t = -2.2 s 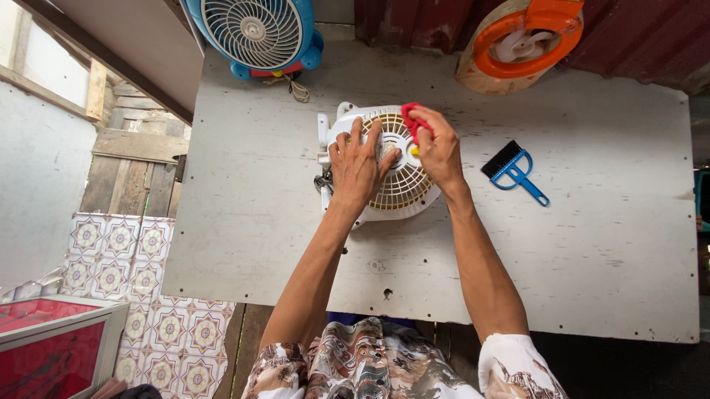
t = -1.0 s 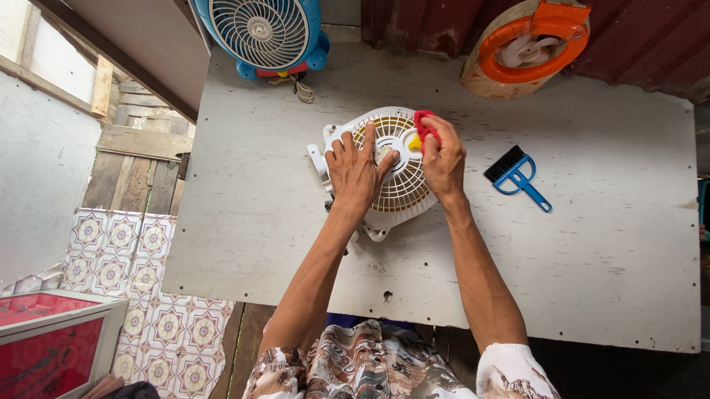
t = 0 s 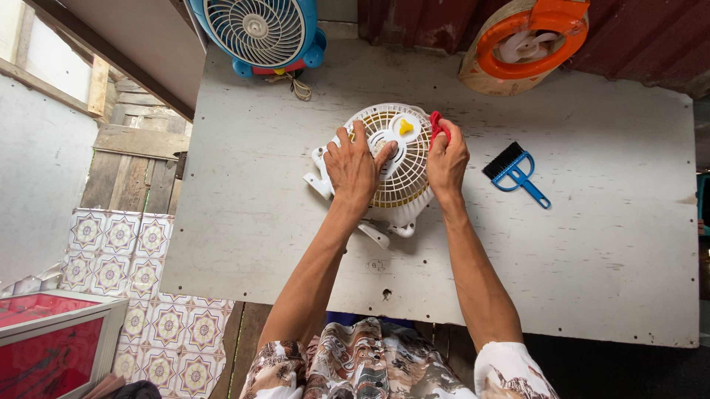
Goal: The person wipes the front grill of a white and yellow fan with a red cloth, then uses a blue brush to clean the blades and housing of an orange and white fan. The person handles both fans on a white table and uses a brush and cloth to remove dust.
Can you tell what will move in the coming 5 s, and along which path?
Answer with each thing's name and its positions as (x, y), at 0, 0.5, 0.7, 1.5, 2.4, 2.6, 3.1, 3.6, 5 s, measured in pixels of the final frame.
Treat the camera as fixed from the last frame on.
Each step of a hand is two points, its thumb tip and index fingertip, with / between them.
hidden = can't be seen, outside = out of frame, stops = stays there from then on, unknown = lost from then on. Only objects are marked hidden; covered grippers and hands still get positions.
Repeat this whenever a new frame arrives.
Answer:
red cloth: (438, 126) (434, 134) (436, 139) (435, 136) (434, 161) (432, 171) (415, 190) (423, 177) (407, 165)
dark bundled power cord: hidden (374, 225) (379, 223) (402, 223) hidden hidden hidden hidden hidden
left hand: (396, 146)/(357, 126) (402, 147)/(363, 127) (409, 149)/(399, 116) (402, 141)/(381, 114) (391, 136)/(366, 112) (390, 134)/(365, 112) (387, 135)/(363, 115) (387, 135)/(362, 115) (396, 133)/(364, 110)
right hand: (445, 132)/(442, 122) (434, 144)/(430, 132) (431, 149)/(429, 138) (432, 148)/(429, 135) (422, 176)/(433, 158) (422, 178)/(436, 163) (408, 198)/(411, 189) (419, 188)/(419, 179) (393, 190)/(390, 177)

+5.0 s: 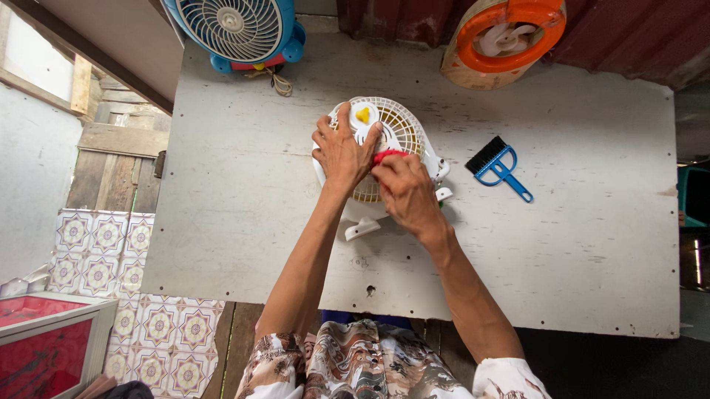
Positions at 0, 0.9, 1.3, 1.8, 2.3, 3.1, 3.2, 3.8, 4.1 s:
red cloth: (390, 158) (397, 158) (402, 163) (428, 159) (430, 167) (431, 162) (426, 167) (426, 176) (426, 167)
dark bundled power cord: hidden hidden (440, 169) (442, 144) (440, 141) hidden hidden hidden (425, 113)
left hand: (380, 127)/(347, 103) (372, 128)/(343, 108) (371, 125)/(336, 112) (367, 124)/(352, 102) (367, 122)/(354, 100) (391, 127)/(353, 99) (388, 127)/(349, 101) (388, 127)/(346, 105) (382, 129)/(378, 104)
right hand: (377, 184)/(374, 172) (385, 178)/(386, 159) (390, 172)/(395, 155) (426, 169)/(434, 153) (429, 170)/(435, 161) (428, 162)/(435, 161) (422, 166)/(428, 163) (421, 179)/(427, 166) (421, 174)/(426, 161)

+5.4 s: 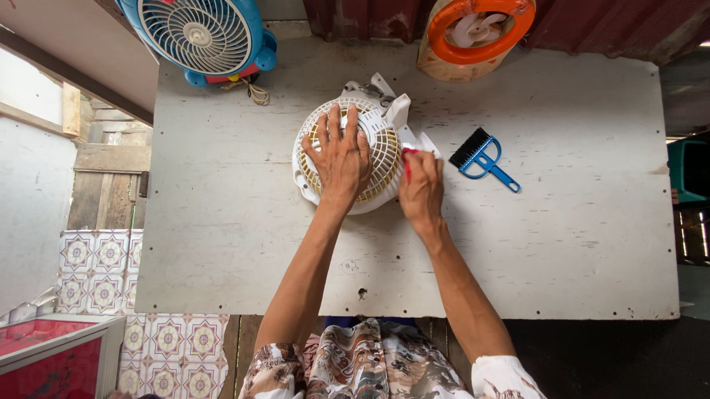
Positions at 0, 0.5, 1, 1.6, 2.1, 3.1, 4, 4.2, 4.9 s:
red cloth: (409, 160) (432, 144) (416, 159) (400, 182) (394, 186) (410, 161) (404, 163) (400, 170) (404, 164)
dark bundled power cord: hidden hidden hidden hidden hidden hidden (294, 120) (292, 125) (283, 144)
left hand: (361, 134)/(352, 107) (361, 133)/(348, 107) (363, 133)/(344, 106) (369, 130)/(340, 105) (363, 126)/(329, 106) (357, 133)/(328, 113) (359, 129)/(325, 117) (354, 126)/(323, 110) (365, 127)/(334, 107)
right hand: (403, 171)/(408, 151) (428, 162)/(436, 138) (410, 171)/(416, 149) (389, 185)/(401, 168) (385, 193)/(396, 170) (401, 169)/(414, 149) (392, 177)/(408, 152) (391, 183)/(402, 157) (396, 176)/(408, 152)

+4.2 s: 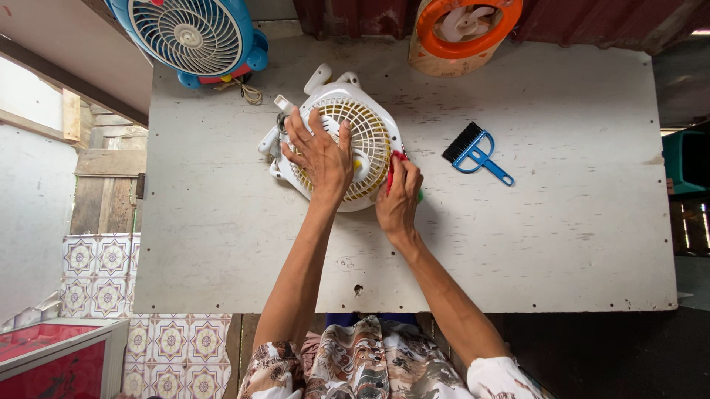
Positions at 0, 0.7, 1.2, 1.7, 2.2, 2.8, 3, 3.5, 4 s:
dark bundled power cord: (285, 124) (277, 142) (280, 165) (280, 173) (288, 196) (289, 201) (297, 204) (318, 210) (338, 217)
left hand: (347, 124)/(317, 109) (359, 125)/(327, 105) (352, 127)/(329, 107) (348, 124)/(332, 99) (348, 121)/(319, 105) (346, 122)/(316, 98) (348, 120)/(315, 95) (350, 125)/(307, 108) (344, 122)/(300, 105)

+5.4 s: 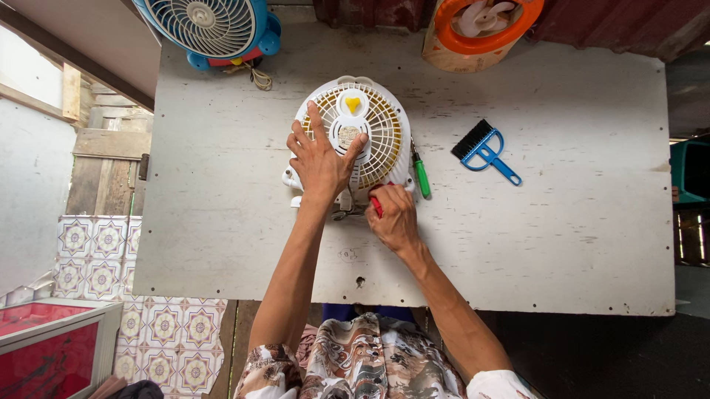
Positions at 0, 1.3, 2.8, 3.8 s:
white and yellow fan: (351, 141) (346, 144) (356, 145) (332, 56)
red cloth: (378, 201) (388, 181) (415, 209) (415, 209)
dark bundled power cord: (347, 207) (358, 216) (358, 216) (354, 176)
left hand: (367, 139)/(310, 105) (332, 153)/(302, 129) (322, 144)/(304, 143) (305, 111)/(263, 69)
right hand: (374, 205)/(374, 198) (376, 191)/(378, 183) (394, 135)/(414, 138) (380, 96)/(418, 49)

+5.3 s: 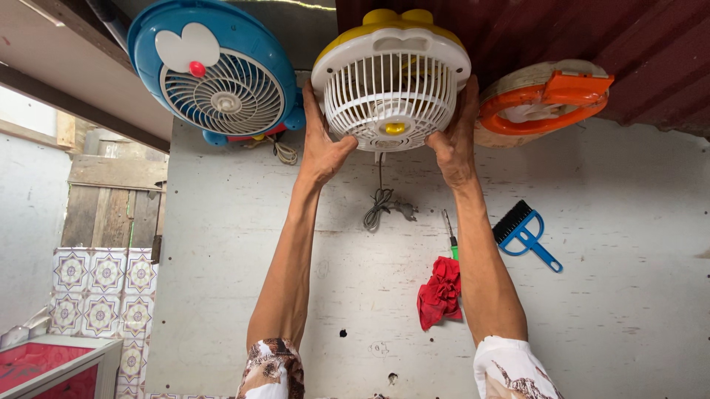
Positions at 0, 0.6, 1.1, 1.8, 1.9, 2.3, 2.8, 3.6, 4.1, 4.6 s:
white and yellow fan: (390, 89) (390, 96) (390, 104) (398, 112) stops
orange and white fan: (540, 103) (540, 103) (540, 103) (540, 103) (540, 103) (540, 103) (540, 103) (516, 110) (515, 120) (504, 152)
dark bundled power cord: (384, 207) (383, 208) (383, 208) (382, 201) (381, 195) (370, 184) (366, 177) stops
left hand: (354, 144)/(307, 77) (356, 151)/(306, 89) (357, 161)/(317, 114) (371, 212)/(371, 192) (370, 207)/(372, 186) (350, 184)/(352, 163) (438, 203)/(439, 183) (492, 156)/(472, 115) (490, 158)/(471, 119) (481, 195)/(459, 157)
right hand: (426, 142)/(471, 79) (427, 148)/(469, 89) (413, 158)/(457, 115) (393, 209)/(392, 187) (391, 200)/(391, 183) (398, 191)/(402, 183) (471, 177)/(486, 167) (538, 149)/(573, 127) (550, 153)/(571, 136) (544, 185)/(568, 172)

